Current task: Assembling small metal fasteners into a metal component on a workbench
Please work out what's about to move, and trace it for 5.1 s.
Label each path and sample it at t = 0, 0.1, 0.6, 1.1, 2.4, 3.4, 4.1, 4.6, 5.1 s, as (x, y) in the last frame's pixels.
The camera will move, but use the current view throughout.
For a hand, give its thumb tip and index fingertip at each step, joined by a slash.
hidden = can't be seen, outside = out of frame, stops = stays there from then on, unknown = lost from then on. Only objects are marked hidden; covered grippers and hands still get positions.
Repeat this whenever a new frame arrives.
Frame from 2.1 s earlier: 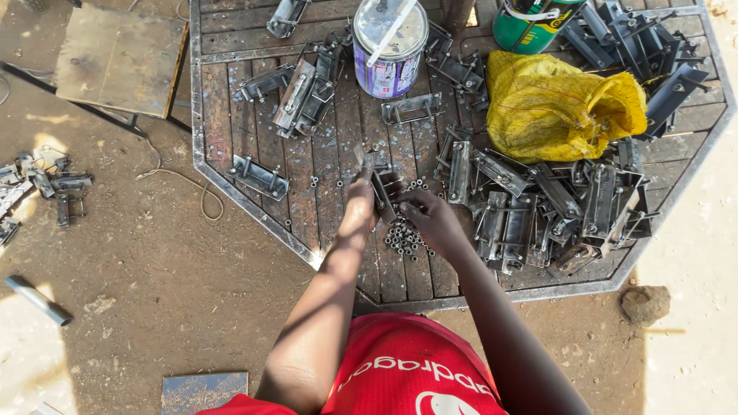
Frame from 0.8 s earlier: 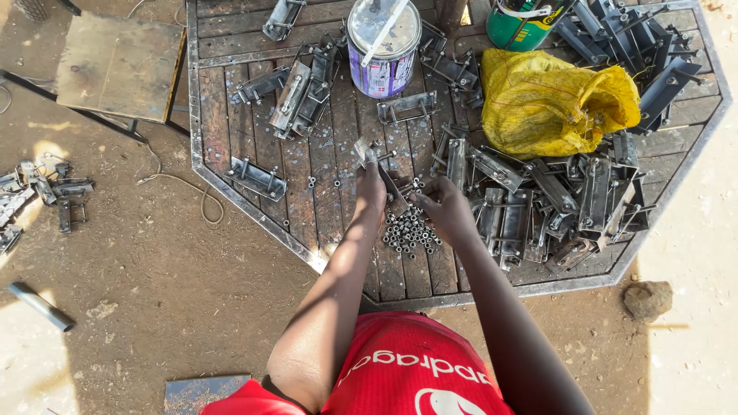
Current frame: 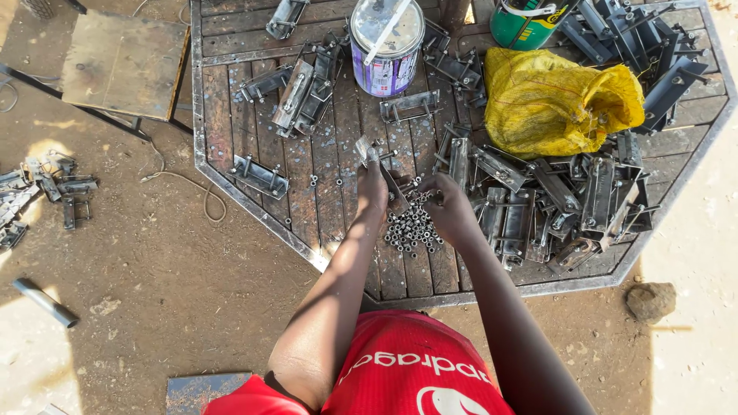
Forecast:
left hand: (365, 158)/(371, 168) (369, 157)/(376, 166) (371, 157)/(378, 164) (371, 154)/(378, 163) (371, 154)/(378, 161) (374, 148)/(381, 163) (383, 150)/(390, 163) (377, 152)/(386, 164) (371, 150)/(385, 163)
right hand: (430, 206)/(420, 191) (418, 193)/(424, 189) (416, 199)/(414, 193) (415, 204)/(412, 195) (416, 198)/(422, 191) (421, 186)/(420, 186) (431, 203)/(417, 190) (433, 197)/(421, 190) (441, 193)/(429, 192)

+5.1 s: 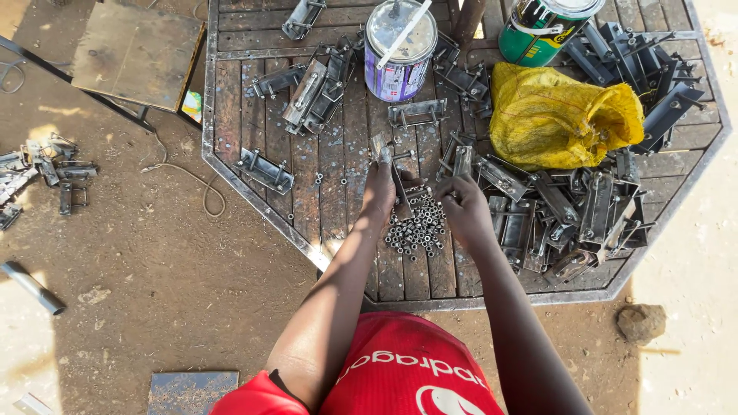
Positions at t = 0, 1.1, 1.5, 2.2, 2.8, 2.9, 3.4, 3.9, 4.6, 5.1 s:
metal bracket with bolts: (393, 178) (403, 182) (406, 181) (405, 184) (403, 184) (401, 182) (406, 182) stops
left hand: (381, 152)/(393, 166) (394, 155)/(401, 165) (398, 158)/(407, 165) (398, 158)/(408, 167) (399, 157)/(407, 168) (397, 156)/(407, 168) (405, 155)/(413, 167) stops
right hand: (448, 197)/(436, 196) (436, 204)/(426, 193) (440, 195)/(427, 187) (436, 194)/(433, 194) (439, 187)/(434, 193) (435, 192)/(434, 194) (443, 192)/(440, 194) (437, 207)/(433, 203) (440, 202)/(439, 194) (437, 210)/(437, 204)

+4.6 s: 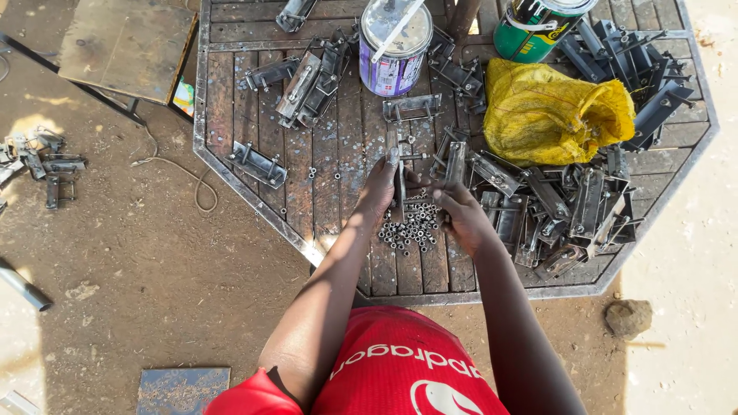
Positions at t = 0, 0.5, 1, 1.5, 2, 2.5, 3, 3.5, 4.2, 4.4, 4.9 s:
left hand: (397, 153)/(406, 162) (397, 154)/(407, 163) (404, 154)/(412, 166) (407, 155)/(411, 169) (412, 158)/(416, 171) (410, 159)/(415, 171) (425, 161)/(419, 167) (416, 166)/(420, 176) (413, 164)/(419, 176) (418, 169)/(421, 178) (419, 167)/(412, 165)
right hand: (435, 195)/(434, 188) (431, 204)/(432, 198) (447, 187)/(446, 191) (430, 186)/(429, 166) (443, 185)/(435, 173) (447, 182)/(437, 178) (443, 177)/(431, 167) (442, 174)/(431, 168) (446, 174)/(438, 173) (451, 159)/(446, 161) (437, 179)/(431, 155)

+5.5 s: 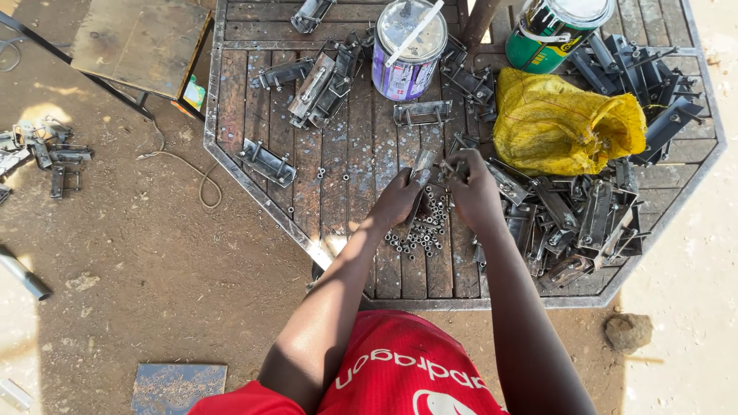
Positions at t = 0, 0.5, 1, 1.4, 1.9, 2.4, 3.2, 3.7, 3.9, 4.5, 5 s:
metal bracket with bolts: (420, 187) (418, 184) (422, 186) (419, 185) (415, 188) (421, 189) (477, 174) (498, 171) stops
metal bracket with bolts: (268, 163) (268, 163) (268, 163) (268, 163) (268, 163) (268, 163) (268, 163) (268, 163) (262, 163) (297, 158) (376, 187)
left hand: (424, 171)/(411, 170) (423, 172)/(423, 177) (422, 175)/(412, 170) (414, 174)/(410, 176) (409, 179)/(405, 180) (416, 179)/(411, 185) (488, 149)/(463, 154) (296, 185)/(289, 193) (269, 173)/(254, 186) (301, 158)/(304, 160) (362, 172)/(374, 182)
right hand: (453, 181)/(447, 160) (448, 184)/(436, 162) (438, 180)/(446, 169) (444, 165)/(447, 168) (436, 173)/(441, 177) (439, 180)/(450, 174) (497, 204)/(498, 205) (415, 204)/(419, 207) (410, 204)/(411, 201) (379, 188)/(378, 185) (382, 210)/(381, 203)

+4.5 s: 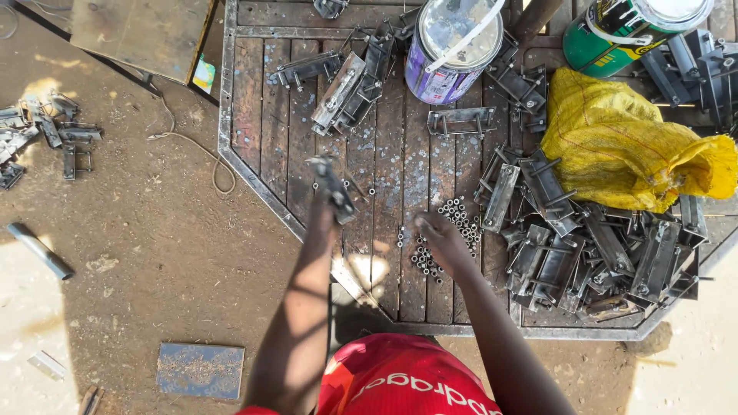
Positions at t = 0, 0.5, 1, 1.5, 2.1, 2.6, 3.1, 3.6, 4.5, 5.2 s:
metal bracket with bolts: (332, 190) (417, 220) (407, 231) (405, 222) (408, 223) (429, 237) (423, 210) (416, 214) (433, 235) (431, 230)
left hand: (334, 184)/(338, 187) (400, 198)/(412, 208) (407, 211)/(402, 212) (384, 193)/(410, 201) (396, 190)/(405, 204) (415, 204)/(420, 215) (405, 189)/(409, 195) (406, 198)/(404, 207) (432, 199)/(431, 217) (430, 202)/(432, 210)
right hand: (420, 221)/(417, 212) (420, 242)/(419, 230) (426, 257)/(428, 253) (458, 273)/(437, 253) (470, 266)/(455, 256) (465, 247)/(458, 246) (465, 262)/(464, 248) (445, 244)/(446, 251) (465, 246)/(466, 214) (484, 247)/(472, 220)

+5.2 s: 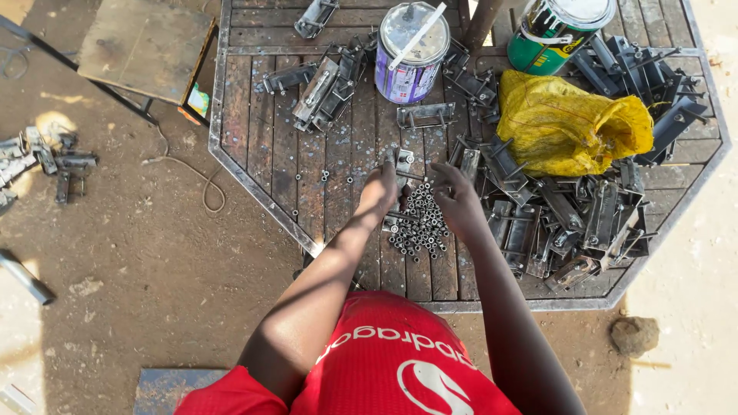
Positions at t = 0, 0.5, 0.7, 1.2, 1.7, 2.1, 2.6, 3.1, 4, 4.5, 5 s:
metal bracket with bolts: (398, 189) (395, 188) (398, 188) (401, 192) (398, 191) (399, 189) (400, 186) (400, 186) (401, 188) (404, 186) (381, 188)
left hand: (395, 165)/(399, 179) (392, 163)/(399, 186) (398, 166)/(405, 184) (395, 172)/(398, 186) (391, 176)/(395, 191) (391, 164)/(404, 188) (397, 169)/(397, 182) (396, 166)/(400, 185) (400, 173)/(399, 191) (400, 167)/(399, 187) (372, 170)/(384, 183)
right hand: (442, 194)/(430, 172) (429, 184)/(418, 172) (432, 177)/(430, 172) (425, 178)/(416, 173) (426, 181)/(416, 169) (436, 173)/(427, 172) (424, 172)/(426, 159) (426, 175)/(423, 156) (419, 172)/(422, 169) (426, 165)/(424, 172) (412, 187)/(417, 187)

